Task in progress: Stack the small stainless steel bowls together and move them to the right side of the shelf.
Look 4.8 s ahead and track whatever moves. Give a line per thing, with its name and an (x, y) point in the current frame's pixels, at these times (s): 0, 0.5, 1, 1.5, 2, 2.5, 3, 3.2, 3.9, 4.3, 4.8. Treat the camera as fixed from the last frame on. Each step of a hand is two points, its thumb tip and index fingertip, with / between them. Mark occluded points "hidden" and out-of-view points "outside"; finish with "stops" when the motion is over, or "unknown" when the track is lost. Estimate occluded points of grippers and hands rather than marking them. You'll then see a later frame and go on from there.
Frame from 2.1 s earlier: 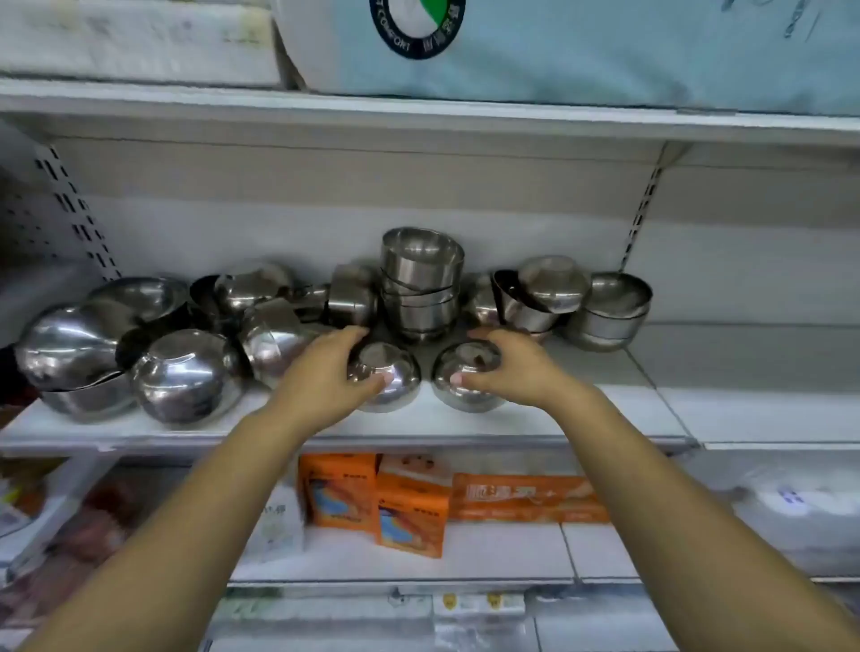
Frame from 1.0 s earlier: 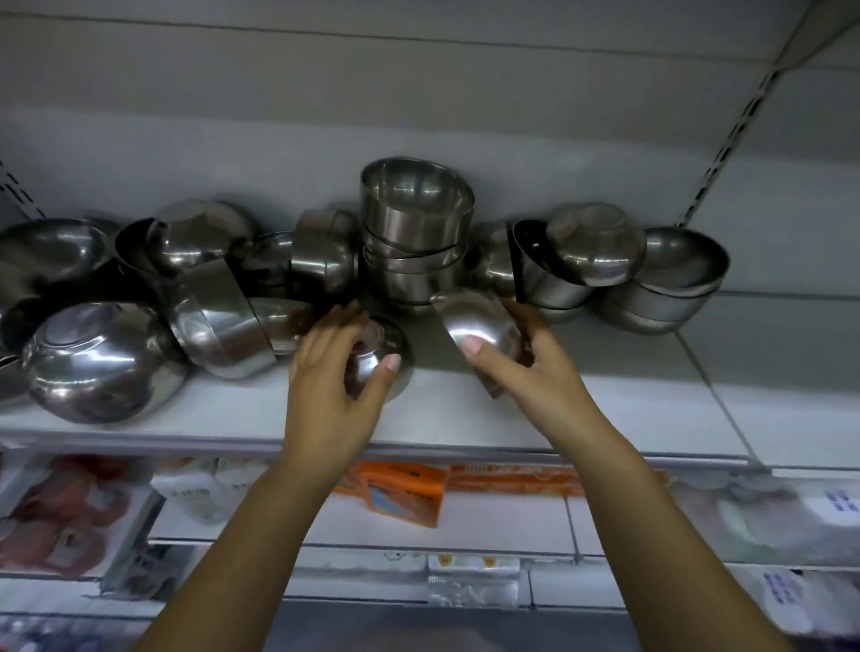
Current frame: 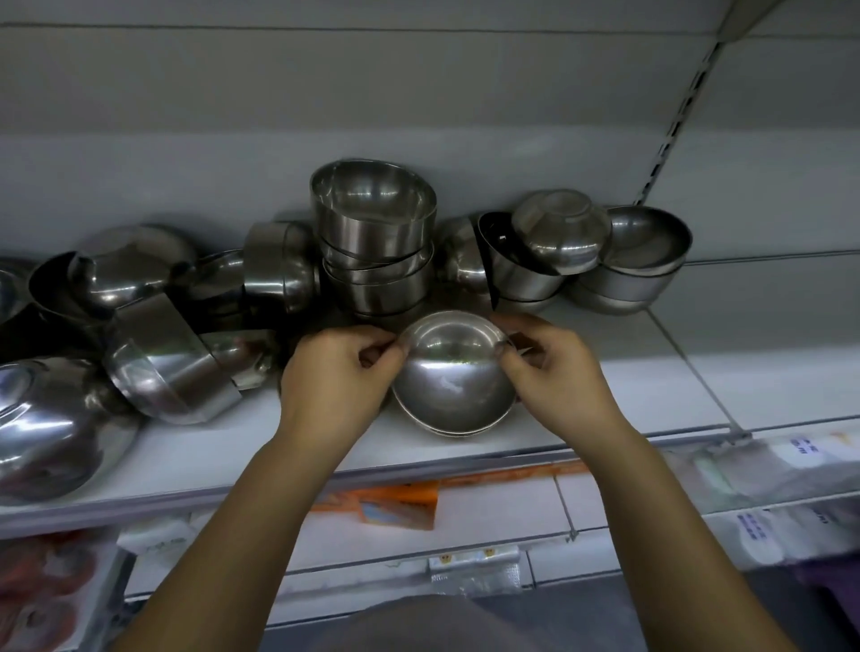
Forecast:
small stainless steel bowl: (454, 374) (478, 369) (478, 368) (477, 369) (479, 403) stops
small stainless steel bowl: (351, 378) (350, 376) (354, 371) (372, 346) (476, 331) (489, 326) (488, 351) (484, 348) (479, 355) stops
small stainless steel bowl: (560, 231) (560, 231) (560, 231) (560, 231) (560, 231) (560, 231) (560, 231) (560, 231) (560, 232) (561, 227) (569, 211)
left hand: (401, 340)/(404, 350) (360, 368)/(328, 338) (393, 405)/(347, 328) (410, 359)/(362, 286) (435, 266)/(469, 268) (464, 310)/(457, 289) (431, 308)/(439, 339) (430, 310)/(438, 343) (432, 315)/(434, 340) (433, 314)/(441, 330) (422, 316)/(425, 350)
right hand: (500, 345)/(484, 319) (525, 342)/(505, 321) (513, 336)/(509, 321) (511, 336)/(515, 311) (528, 314)/(527, 279) (537, 327)/(528, 307) (531, 340)/(524, 328) (529, 335)/(520, 325) (537, 228)/(583, 179) (527, 236)/(567, 188) (596, 187)/(583, 173)

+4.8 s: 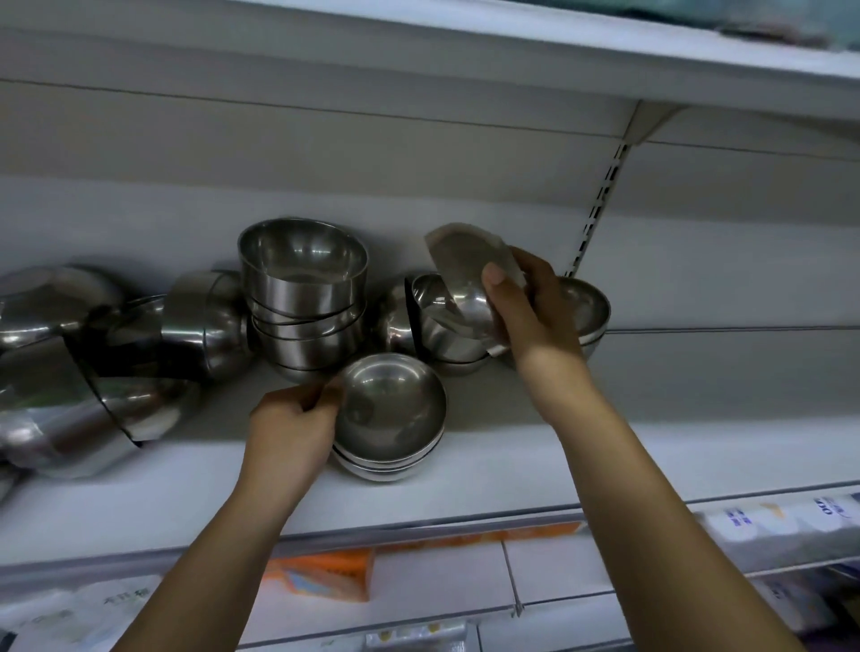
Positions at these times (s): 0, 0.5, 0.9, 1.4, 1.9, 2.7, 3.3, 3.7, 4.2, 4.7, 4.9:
small stainless steel bowl: (386, 470) (386, 470) (386, 470) (386, 470) (372, 487) (321, 482) (321, 482) (321, 482) (321, 482) (321, 482) (331, 482)
small stainless steel bowl: (388, 410) (388, 410) (388, 410) (388, 410) (370, 472) (321, 469) (321, 469) (321, 469) (321, 469) (321, 469) (330, 469)
small stainless steel bowl: (477, 284) (406, 323) (367, 371) (378, 398) (353, 412) (296, 433) (296, 433) (296, 433) (296, 433) (296, 433) (304, 464)
small stainless steel bowl: (395, 317) (395, 317) (395, 317) (395, 317) (395, 317) (398, 318) (408, 320) (397, 304) (333, 363) (315, 388) (320, 389)
left hand: (342, 374)/(345, 408) (350, 314)/(346, 293) (314, 351)/(320, 355) (339, 364)/(346, 356) (325, 377)/(318, 366) (231, 383)/(254, 365) (235, 387)/(271, 375) (238, 380)/(271, 363) (227, 386)/(265, 367) (248, 379)/(276, 361) (259, 381)/(282, 379)
right hand: (488, 267)/(495, 249) (477, 277)/(410, 295) (411, 324)/(404, 311) (449, 353)/(435, 400) (408, 362)/(427, 427) (395, 342)/(401, 356) (425, 337)/(413, 344) (428, 351)/(419, 351) (409, 417)/(376, 403) (425, 381)/(413, 374) (390, 370)/(366, 383)

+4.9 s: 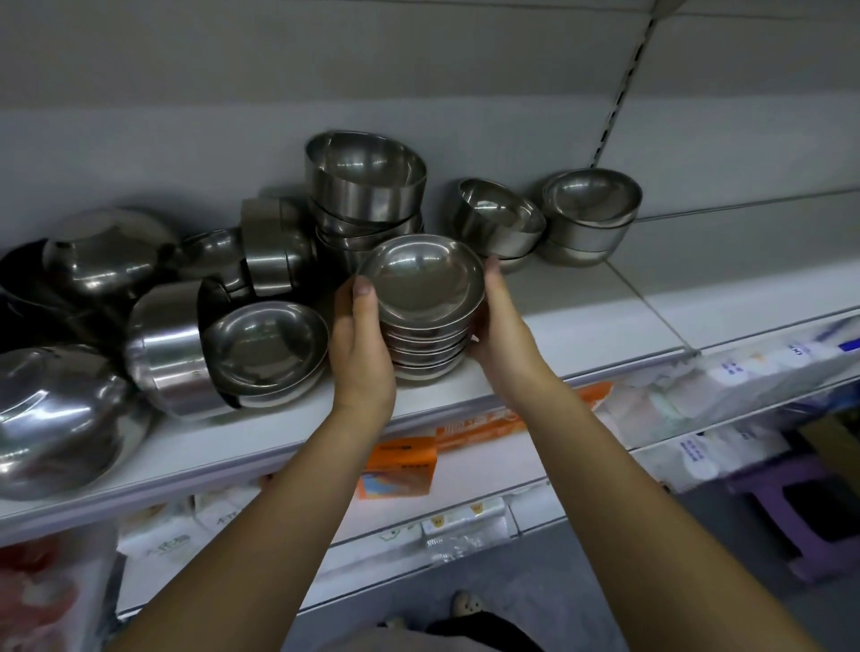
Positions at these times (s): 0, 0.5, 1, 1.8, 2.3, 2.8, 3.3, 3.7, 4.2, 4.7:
small stainless steel bowl: (427, 372) (440, 366) (444, 360) (444, 360) (444, 360) (444, 360) (442, 359) (438, 361) (466, 370) (633, 402)
small stainless steel bowl: (427, 360) (440, 348) (443, 344) (443, 344) (443, 344) (443, 344) (444, 342) (440, 341) (470, 351) (645, 386)
small stainless steel bowl: (427, 345) (441, 324) (445, 324) (445, 324) (445, 324) (445, 324) (444, 324) (441, 323) (473, 329) (659, 368)
small stainless steel bowl: (422, 284) (435, 276) (476, 276) (476, 276) (476, 276) (476, 276) (470, 309) (461, 306) (484, 307) (712, 345)
small stainless steel bowl: (266, 352) (266, 352) (266, 352) (307, 317) (453, 236) (460, 257) (439, 260) (442, 257) (484, 253) (729, 291)
left hand: (360, 286)/(383, 281) (373, 271)/(399, 277) (370, 333)/(361, 332) (336, 343)/(345, 336) (451, 272)/(454, 271) (475, 301)/(455, 265) (417, 266)/(405, 250) (416, 252)/(400, 253) (450, 251)/(438, 247) (690, 277)/(662, 279)
right hand: (480, 258)/(445, 281) (502, 236)/(458, 268) (490, 238)/(445, 263) (478, 241)/(454, 241) (504, 221)/(452, 239) (513, 217)/(461, 229) (504, 204)/(444, 234) (508, 228)/(446, 257) (552, 243)/(499, 253) (805, 296)/(718, 290)

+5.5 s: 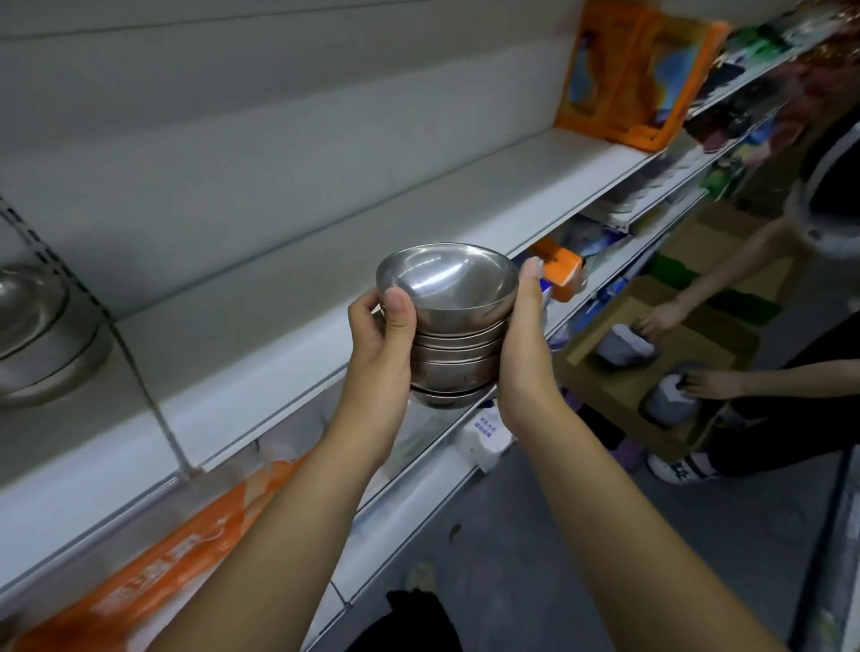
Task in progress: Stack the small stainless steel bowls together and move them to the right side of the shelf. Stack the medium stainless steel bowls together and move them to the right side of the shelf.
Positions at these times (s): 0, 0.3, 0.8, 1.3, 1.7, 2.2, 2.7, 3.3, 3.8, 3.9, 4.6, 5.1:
small stainless steel bowl: (451, 398) (495, 288) (528, 216) (578, 172) (597, 150) (592, 140) (577, 134) (578, 130) (580, 121) (580, 121) hidden hidden
small stainless steel bowl: (453, 379) (498, 268) (532, 199) (582, 157) (600, 137) (595, 126) (579, 120) (581, 117) (581, 111) (581, 111) hidden hidden
small stainless steel bowl: (453, 360) (501, 250) (535, 183) (585, 143) (603, 124) (598, 113) (581, 108) (582, 106) (582, 100) (582, 100) hidden hidden
small stainless steel bowl: (451, 341) (504, 229) (540, 166) (591, 130) (608, 113) (602, 102) (583, 98) (583, 97) (581, 93) (581, 93) hidden hidden
small stainless steel bowl: (447, 286) (496, 196) (534, 145) (578, 111) (595, 96) (593, 86) (576, 81) (578, 79) (580, 76) (580, 76) hidden hidden
left hand: (395, 288)/(405, 289) (466, 187)/(455, 201) (515, 148)/(499, 161) (575, 113)/(546, 127) (590, 99)/(559, 111) (583, 90)/(556, 108) (562, 88)/(542, 102) (564, 85)/(542, 99) (546, 132)/(520, 124) (536, 146)/(510, 133) (350, 311)/(293, 305) (64, 584)/outside
right hand: (520, 264)/(477, 287) (548, 187)/(507, 207) (572, 141)/(543, 151) (600, 110)/(574, 123) (617, 91)/(591, 99) (613, 90)/(599, 93) (598, 85)/(583, 88) (602, 89)/(602, 83) (587, 127)/(591, 120) (578, 139)/(583, 127) (391, 271)/(378, 239) (162, 444)/(134, 391)

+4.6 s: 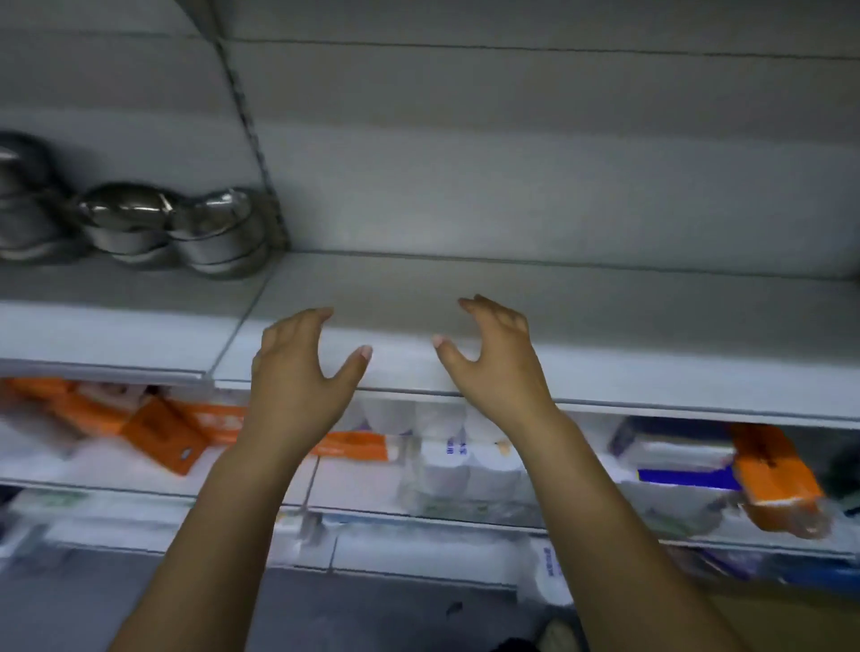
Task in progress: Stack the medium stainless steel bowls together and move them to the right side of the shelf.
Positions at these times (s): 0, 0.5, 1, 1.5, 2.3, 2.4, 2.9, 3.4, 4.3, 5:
medium stainless steel bowl: (128, 218) (128, 218) (128, 218) (120, 220) (44, 238) (32, 255) outside outside outside outside
medium stainless steel bowl: (20, 164) (20, 164) (20, 164) (20, 164) (20, 164) (20, 164) (20, 164) (20, 164) outside (13, 270)
left hand: (358, 347)/(325, 312) (32, 395)/outside (39, 278)/(16, 267) (80, 213)/(87, 237) outside/(2, 254) outside outside outside outside outside
right hand: (436, 336)/(457, 297) (161, 352)/(191, 306) (108, 294)/(147, 263) (109, 292)/(138, 275) (48, 238)/(69, 266) (38, 244)/(52, 269) outside outside outside outside

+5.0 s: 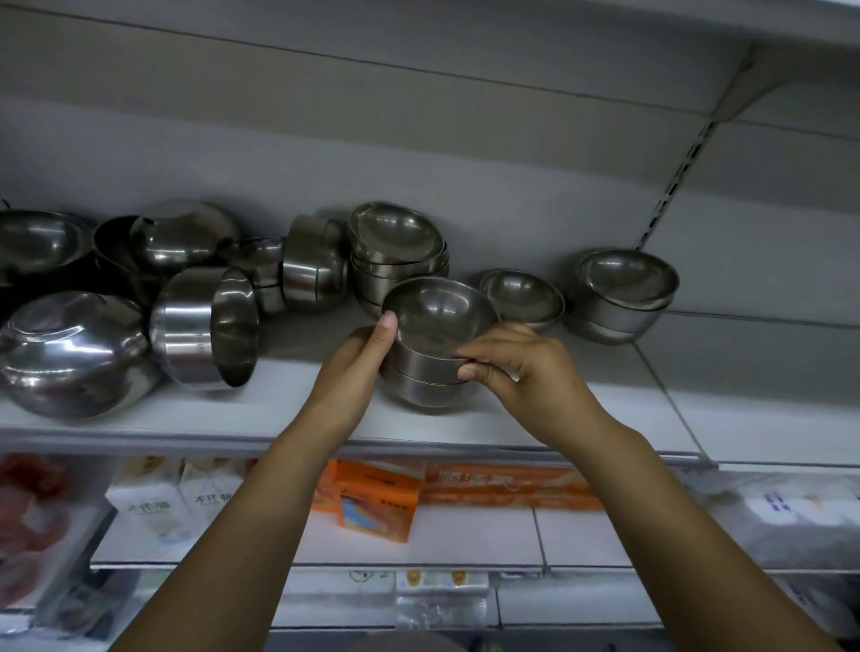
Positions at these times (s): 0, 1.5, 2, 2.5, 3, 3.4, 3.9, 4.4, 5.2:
small stainless steel bowl: (395, 234) (431, 205) (450, 192) (482, 166) (588, 232) (585, 243) (534, 267) stops
small stainless steel bowl: (398, 268) (416, 249) (426, 241) (473, 201) (577, 263) (553, 243) (578, 286) (582, 279) (582, 279)
medium stainless steel bowl: (387, 288) (387, 288) (387, 288) (387, 288) (387, 288) (387, 288) (387, 288) (417, 254) (409, 261)
left hand: (392, 308)/(413, 328) (399, 269)/(397, 261) (397, 253)/(403, 253) (448, 238)/(446, 239) (554, 277)/(544, 276) (512, 243)/(514, 244) (506, 288)/(505, 277) (413, 272)/(407, 259) (392, 250)/(395, 255)
right hand: (460, 369)/(454, 350) (465, 211)/(463, 219) (482, 208)/(479, 207) (524, 186)/(516, 187) (629, 252)/(617, 253) (614, 257)/(603, 259) (561, 275)/(553, 276) (515, 298)/(514, 298) (468, 289)/(466, 302)

